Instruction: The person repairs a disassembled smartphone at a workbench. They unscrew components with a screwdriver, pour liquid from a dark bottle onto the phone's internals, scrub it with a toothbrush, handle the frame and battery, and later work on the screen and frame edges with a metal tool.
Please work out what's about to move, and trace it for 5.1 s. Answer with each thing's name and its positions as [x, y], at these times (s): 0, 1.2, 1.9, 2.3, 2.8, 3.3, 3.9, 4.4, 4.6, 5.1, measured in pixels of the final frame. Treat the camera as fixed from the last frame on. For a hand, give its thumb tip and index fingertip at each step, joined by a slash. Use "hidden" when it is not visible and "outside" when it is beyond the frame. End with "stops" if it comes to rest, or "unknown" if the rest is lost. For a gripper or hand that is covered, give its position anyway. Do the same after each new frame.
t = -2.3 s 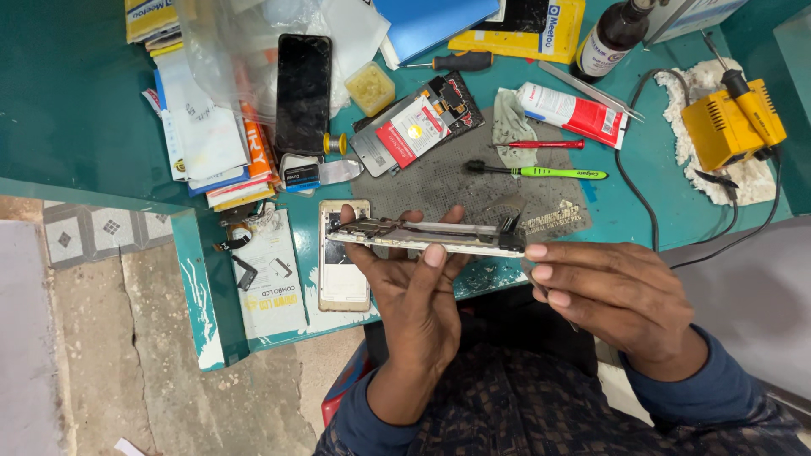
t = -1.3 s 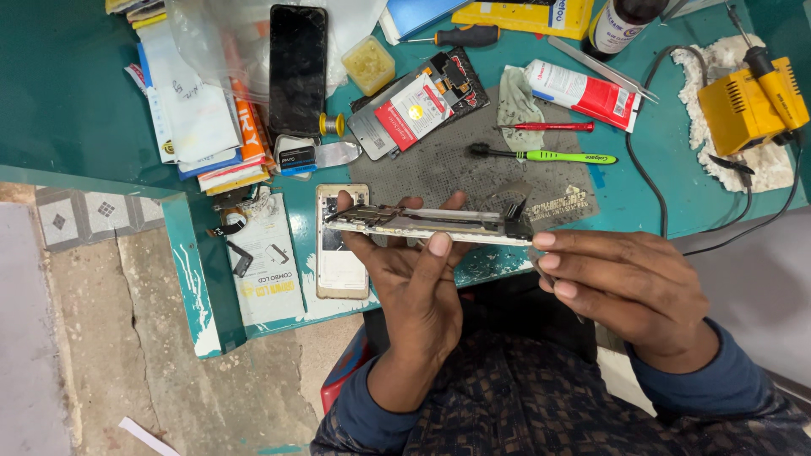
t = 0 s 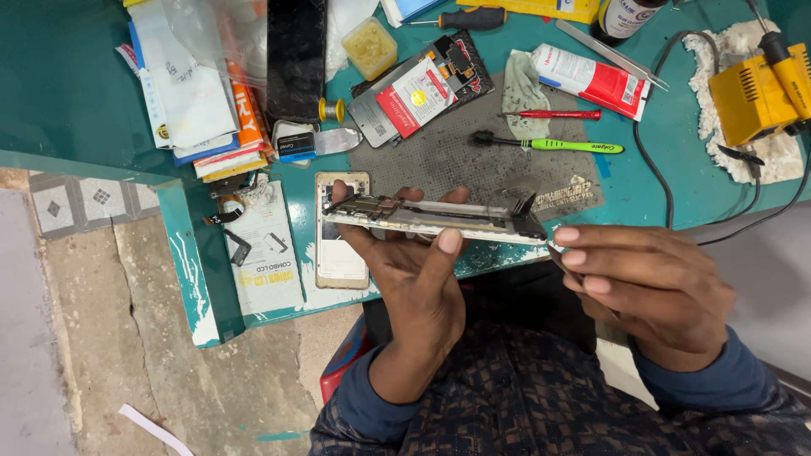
white cracked phone screen assembly: [435, 222] [433, 213] [422, 214] [429, 213] [442, 212] [450, 215] [446, 219] [446, 222] [445, 225] [441, 226]
small metal scalpel blade: [560, 260] hidden hidden hidden hidden [553, 213] [542, 227] [529, 244] [523, 252] [515, 245]
left hand: [454, 238]/[340, 188] [447, 204]/[389, 165] [446, 209]/[371, 170] [460, 204]/[383, 169] [474, 205]/[391, 165] [477, 214]/[407, 172] [469, 215]/[402, 175] [459, 210]/[398, 173] [462, 218]/[402, 181] [466, 221]/[400, 181]
right hand: [561, 281]/[592, 281] [534, 225]/[560, 225] [507, 245]/[526, 239] [511, 238]/[526, 233] [527, 232]/[542, 225] [551, 215]/[567, 221] [542, 230]/[561, 232] [560, 260]/[581, 249] [522, 258]/[545, 250] [508, 258]/[527, 248]

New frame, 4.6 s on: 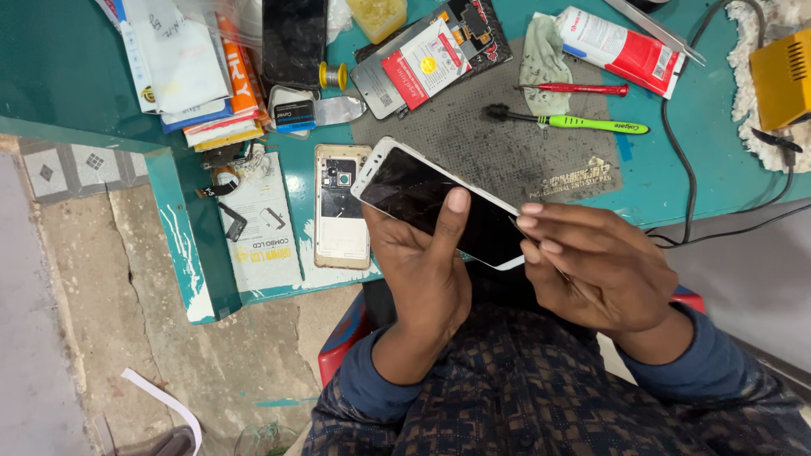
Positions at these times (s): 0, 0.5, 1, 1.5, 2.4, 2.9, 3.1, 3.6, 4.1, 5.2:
white cracked phone screen assembly: [445, 205] [440, 206] [439, 201] [453, 205] [460, 209] [433, 202] [429, 204] [426, 208] [424, 200] [426, 188]
small metal scalpel blade: [527, 237] [519, 229] [534, 215] [549, 201] [554, 210] [536, 246] [529, 260] [523, 249] [531, 217] [549, 189]
left hand: [464, 198]/[401, 155] [468, 202]/[398, 156] [463, 194]/[392, 158] [482, 200]/[409, 155] [489, 203]/[421, 155] [440, 188]/[387, 155] [444, 195]/[383, 158] [451, 197]/[381, 166] [454, 188]/[385, 161] [455, 171]/[386, 125]
right hand: [525, 243]/[552, 236] [510, 242]/[533, 234] [519, 211]/[538, 208] [544, 205]/[554, 198] [555, 211]/[574, 209] [537, 267]/[560, 265] [522, 274]/[542, 271] [518, 251]/[535, 254] [532, 220]/[551, 219] [551, 195]/[570, 194]

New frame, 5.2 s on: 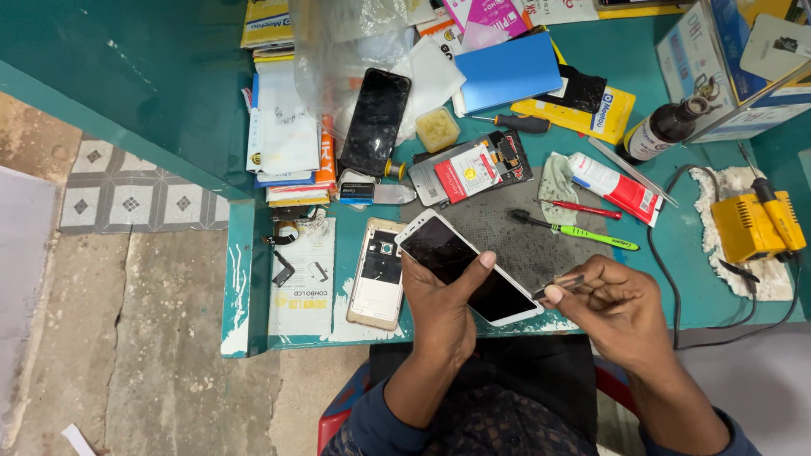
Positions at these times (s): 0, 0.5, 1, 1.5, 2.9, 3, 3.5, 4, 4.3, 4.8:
white cracked phone screen assembly: [468, 269] [475, 273] [485, 277] [482, 274] [496, 278] [497, 279] [498, 276] [493, 265] [470, 264] [464, 272]
small metal scalpel blade: [558, 288] [577, 317] [558, 312] [553, 307] [572, 302] [574, 303] [572, 296] [572, 280] hidden hidden
left hand: [493, 258]/[443, 218] [497, 266]/[450, 239] [515, 272]/[459, 241] [514, 271]/[460, 239] [522, 275]/[476, 236] [524, 279]/[478, 235] [525, 277]/[474, 228] [517, 255]/[472, 218] [500, 253]/[445, 211] [501, 261]/[445, 221]
right hand: [559, 293]/[574, 294] [572, 315]/[597, 319] [552, 321]/[575, 314] [548, 320]/[568, 311] [571, 307]/[586, 310] [571, 308]/[590, 313] [569, 303]/[597, 309] [568, 290]/[581, 281] [537, 294]/[556, 294] [524, 302]/[536, 308]

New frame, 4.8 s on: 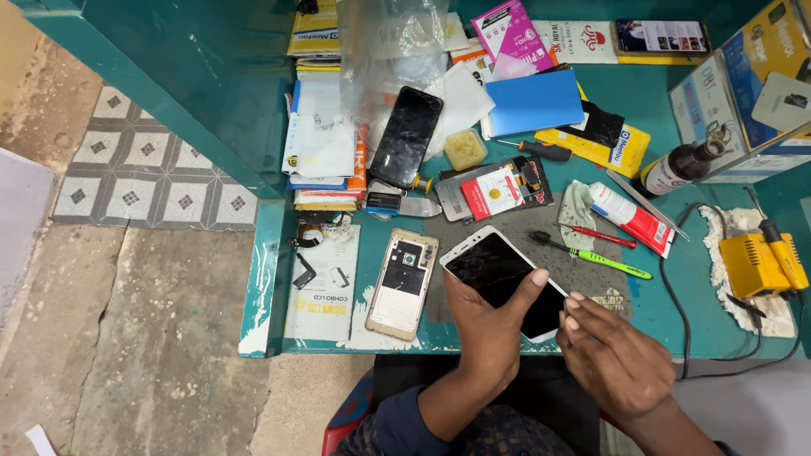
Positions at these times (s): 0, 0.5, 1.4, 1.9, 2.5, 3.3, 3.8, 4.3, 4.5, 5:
white cracked phone screen assembly: [506, 285] [520, 287] [557, 306] [560, 306] [550, 303] [561, 299] [568, 302] [568, 307] stops
small metal scalpel blade: hidden hidden [634, 321] [612, 343] [611, 335] [625, 317] [634, 321] [628, 320] [627, 317] [621, 321]
left hand: [543, 277]/[487, 236] [553, 278]/[502, 239] [566, 297]/[523, 258] [582, 301]/[536, 262] [578, 302]/[532, 267] [584, 294]/[536, 257] [592, 302]/[544, 257] [601, 314]/[554, 269] [600, 316]/[552, 269] [600, 320]/[547, 266]
right hand: [560, 318]/[574, 324] [578, 314]/[598, 318] [628, 323]/[640, 333] [604, 360]/[622, 353] [603, 346]/[624, 339] [615, 320]/[645, 329] [623, 326]/[642, 329] [617, 329]/[632, 331] [616, 328]/[630, 328] [613, 335]/[629, 333]

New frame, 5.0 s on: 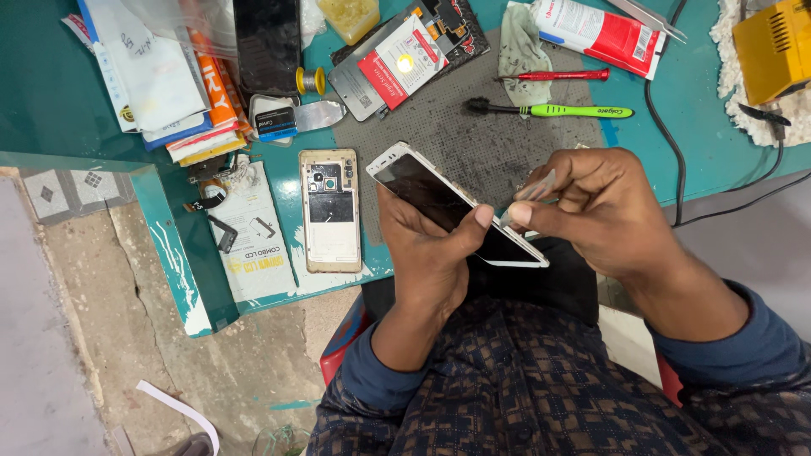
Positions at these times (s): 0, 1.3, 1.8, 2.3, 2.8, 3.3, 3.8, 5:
white cracked phone screen assembly: [455, 209] [425, 208] [418, 212] [427, 201] [444, 204] [449, 207] [452, 192] [439, 184]
small metal scalpel blade: [530, 195] [506, 254] [505, 258] [535, 231] [541, 208] [539, 210] [545, 200] hidden
left hand: [490, 208]/[425, 155] [467, 206]/[395, 160] [470, 209]/[377, 167] [471, 194]/[392, 158] [481, 205]/[406, 152] [481, 213]/[408, 157] [490, 221]/[412, 155] [462, 196]/[408, 150]
right hand: [523, 214]/[538, 209] [504, 262]/[508, 260] [500, 254]/[511, 247] [508, 224]/[534, 226] [530, 223]/[550, 225] [530, 227]/[549, 226] [539, 214]/[568, 225] [503, 209]/[519, 207]

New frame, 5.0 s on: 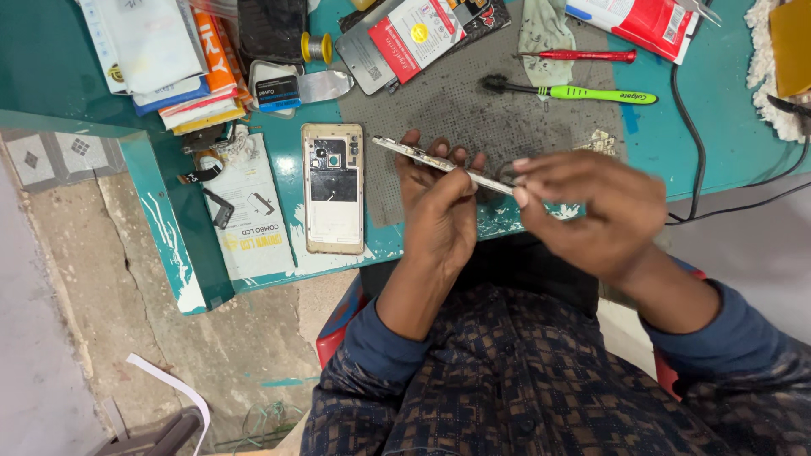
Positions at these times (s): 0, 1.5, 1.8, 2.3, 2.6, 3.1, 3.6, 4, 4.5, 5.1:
white cracked phone screen assembly: [446, 166] [449, 155] [447, 152] [448, 153] [447, 154] [445, 183] [431, 170] [436, 167] stops
small metal scalpel blade: hidden [529, 174] [518, 177] [517, 178] [528, 173] [546, 166] [529, 129] stops
long steel tweezers: [694, 6] [694, 6] [694, 6] [694, 6] [694, 6] [694, 6] outside outside [581, 214] [540, 233]
left hand: [469, 180]/[415, 129] [481, 175]/[417, 119] [484, 173]/[419, 112] [482, 174]/[419, 111] [479, 172]/[415, 121] [458, 197]/[406, 141] [443, 184]/[394, 130] [444, 175]/[393, 127] [452, 171]/[395, 120] [449, 171]/[393, 121]
right hand: [514, 194]/[532, 193] [516, 184]/[520, 176] [516, 187]/[520, 179] [513, 188]/[514, 179] [508, 190]/[513, 180] [545, 173]/[555, 167] [687, 4]/outside [711, 3]/outside [527, 210]/[574, 205] [505, 222]/[551, 225]

